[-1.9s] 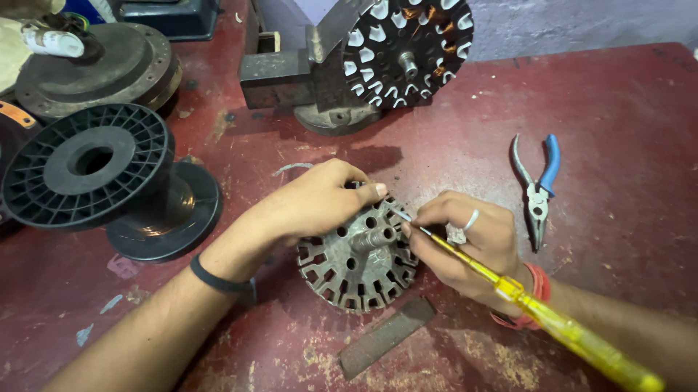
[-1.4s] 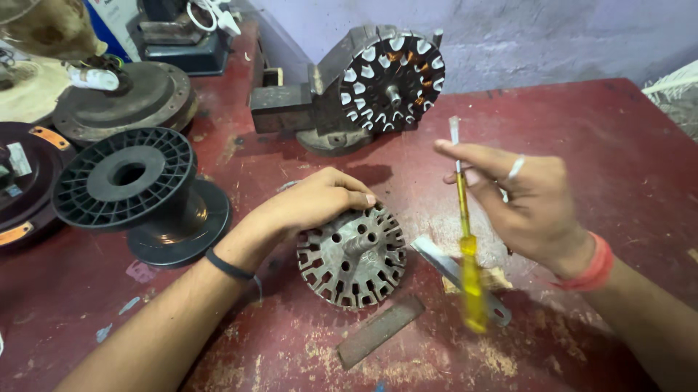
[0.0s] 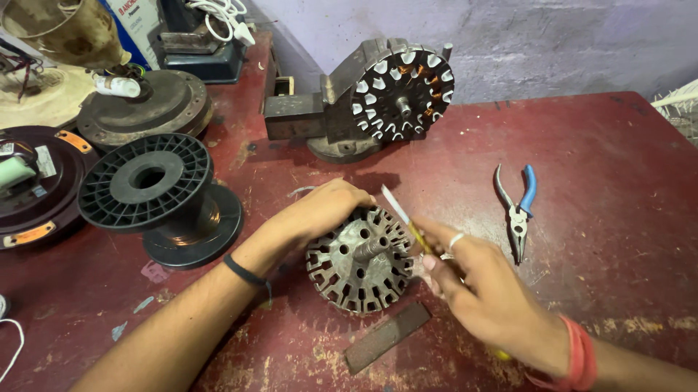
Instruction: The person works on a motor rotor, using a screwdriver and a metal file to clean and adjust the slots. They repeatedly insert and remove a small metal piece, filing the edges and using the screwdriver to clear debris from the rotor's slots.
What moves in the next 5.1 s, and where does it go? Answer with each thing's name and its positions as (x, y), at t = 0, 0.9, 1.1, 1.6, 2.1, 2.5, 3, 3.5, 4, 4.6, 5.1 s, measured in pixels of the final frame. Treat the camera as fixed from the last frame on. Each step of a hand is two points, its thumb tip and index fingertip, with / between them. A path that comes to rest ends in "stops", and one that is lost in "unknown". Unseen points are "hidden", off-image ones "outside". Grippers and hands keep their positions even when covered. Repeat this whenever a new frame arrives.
yellow-handled screwdriver: (434, 257) (486, 365) (483, 364) (378, 226) stops
right hand: (431, 265)/(412, 220) (409, 271)/(387, 229) (401, 272)/(403, 261) (403, 276)/(383, 221) (401, 278)/(381, 233) (391, 260)/(399, 268) (398, 270)/(397, 268) (398, 273)/(405, 282) (399, 272)/(405, 279) (398, 273)/(405, 276) (399, 267)/(391, 251)

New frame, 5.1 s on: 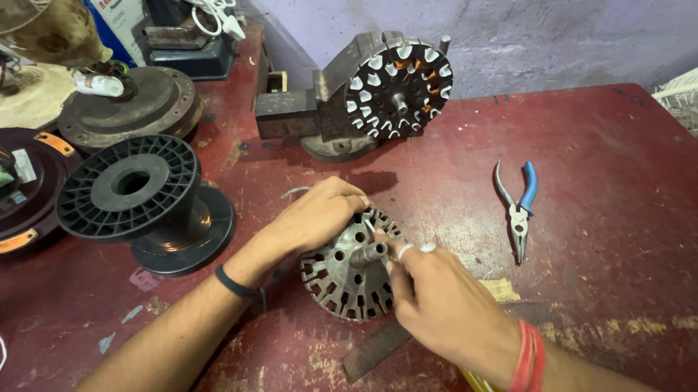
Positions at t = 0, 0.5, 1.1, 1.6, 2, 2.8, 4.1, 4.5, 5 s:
yellow-handled screwdriver: (371, 228) (369, 227) (367, 233) (365, 232) (470, 366) (475, 367) (530, 174) (530, 184) (476, 158)
left hand: (361, 202)/(364, 211) (358, 202)/(365, 212) (358, 201)/(365, 211) (358, 200)/(364, 210) (358, 201)/(362, 211) (355, 200)/(364, 210) (383, 271)/(366, 197) (374, 281)/(386, 215) (370, 283)/(390, 225)
right hand: (396, 272)/(387, 255) (393, 273)/(395, 274) (389, 268)/(377, 253) (385, 268)/(368, 233) (384, 267)/(370, 236) (395, 268)/(373, 235) (470, 181)/(444, 188) (454, 197)/(439, 202) (431, 199)/(421, 211)

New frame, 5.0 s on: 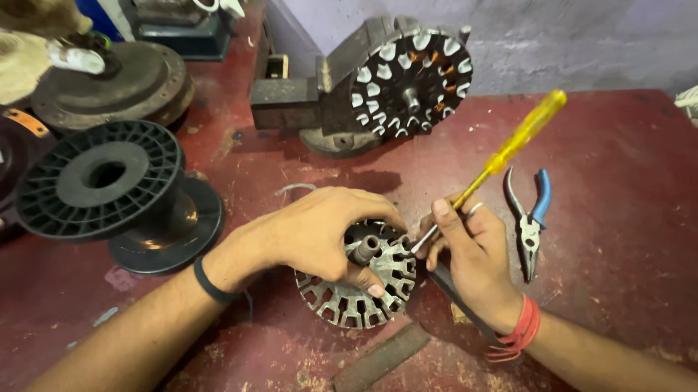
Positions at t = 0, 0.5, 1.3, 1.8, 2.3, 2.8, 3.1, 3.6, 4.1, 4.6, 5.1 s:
yellow-handled screwdriver: (496, 164) (498, 167) (506, 165) (510, 183) (547, 225) (541, 247) (547, 255) (546, 251) (550, 252) (547, 255) (545, 257)
left hand: (374, 296)/(399, 232) (377, 311)/(400, 230) (392, 285)/(393, 238) (387, 275)/(395, 255) (391, 278)/(397, 255) (391, 274)/(403, 253) (390, 267)/(400, 253) (389, 273)/(400, 255) stops
right hand: (443, 206)/(431, 217) (442, 206)/(437, 210) (450, 216)/(452, 210) (437, 237)/(438, 232) (444, 250)/(455, 247) (440, 263)/(438, 254) (445, 260)/(445, 255) (443, 257)/(448, 258) (446, 260)/(451, 259) (444, 260)/(448, 261) (441, 263)/(448, 264)

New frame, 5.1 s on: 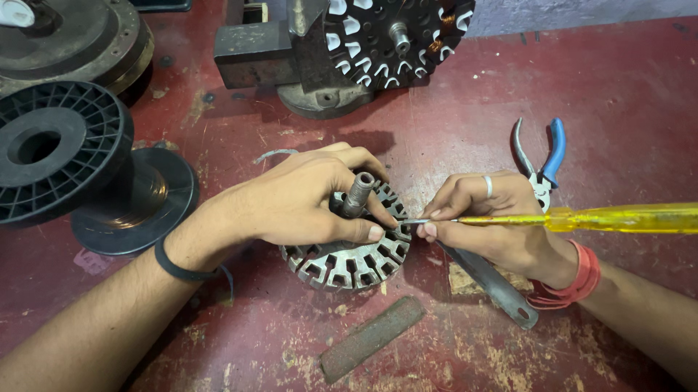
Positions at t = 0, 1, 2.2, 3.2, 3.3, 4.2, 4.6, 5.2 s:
yellow-handled screwdriver: (558, 219) (559, 218) (564, 218) (563, 215) (568, 218) (563, 226) (557, 238) (543, 298)
left hand: (377, 240)/(389, 225) (377, 242)/(390, 224) (374, 243)/(392, 229) (373, 244)/(390, 226) (375, 244)/(390, 225) (386, 242)/(402, 201) (395, 262)/(376, 208) (393, 268)/(397, 193)
right hand: (439, 228)/(446, 230) (437, 231)/(444, 233) (433, 230)/(452, 234) (440, 236)/(458, 238) (442, 227)/(451, 230) (434, 228)/(445, 228) (430, 232)/(443, 229) (426, 247)/(443, 245)

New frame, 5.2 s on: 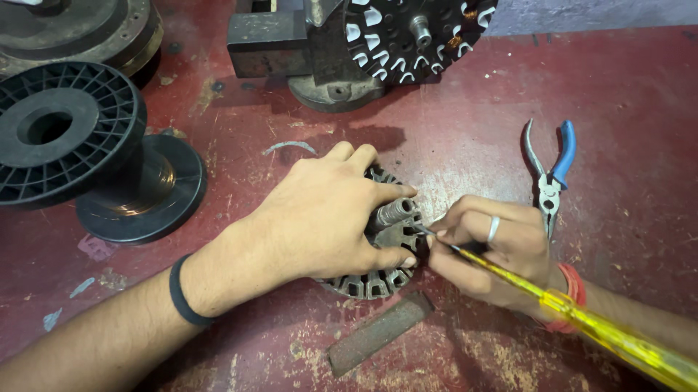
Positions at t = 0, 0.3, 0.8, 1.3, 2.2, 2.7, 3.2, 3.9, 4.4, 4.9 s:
yellow-handled screwdriver: (557, 303) (564, 300) (567, 291) (567, 289) (559, 282) (560, 292) (562, 291) (567, 290) (582, 278) (587, 275)
left hand: (404, 267)/(409, 190) (409, 268)/(409, 191) (406, 268)/(411, 190) (407, 268)/(413, 188) (407, 269)/(413, 190) (407, 270)/(415, 191) (409, 269)/(414, 191) (410, 270)/(415, 190) (405, 264)/(412, 191) (394, 269)/(392, 168)

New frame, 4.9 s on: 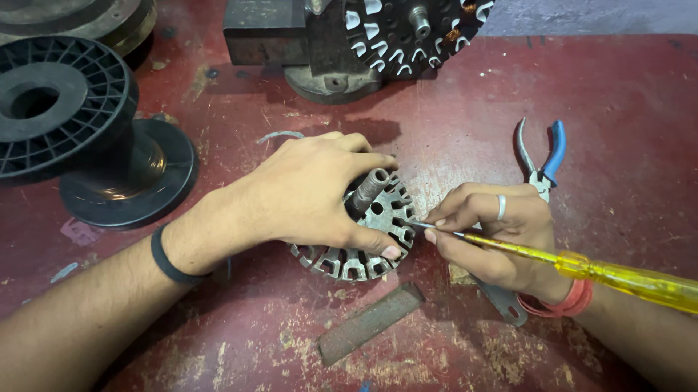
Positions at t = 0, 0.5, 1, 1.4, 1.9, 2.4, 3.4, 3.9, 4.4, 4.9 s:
yellow-handled screwdriver: (571, 265) (567, 268) (568, 276) (564, 277) (568, 277) (561, 259) (550, 264) (529, 262) (549, 261) (567, 249)
bare slotted metal rotor with shaft: (352, 221) (349, 224) (351, 226) (351, 227) (357, 233) (359, 237) (340, 241) stops
left hand: (385, 260)/(384, 161) (379, 265)/(391, 168) (382, 266)/(391, 168) (384, 266)/(391, 168) (388, 270)/(393, 172) (388, 265)/(356, 174) (389, 176)/(380, 182) (385, 174)/(370, 190) (376, 204)/(400, 177) (381, 207)/(392, 176)
right hand: (439, 234)/(448, 239) (438, 238)/(452, 242) (437, 239)/(457, 245) (435, 240)/(453, 245) (433, 243)/(457, 244) (436, 225)/(441, 222) (421, 227)/(418, 212) (405, 212)/(405, 201) (429, 194)/(422, 190) (435, 196)/(437, 201)

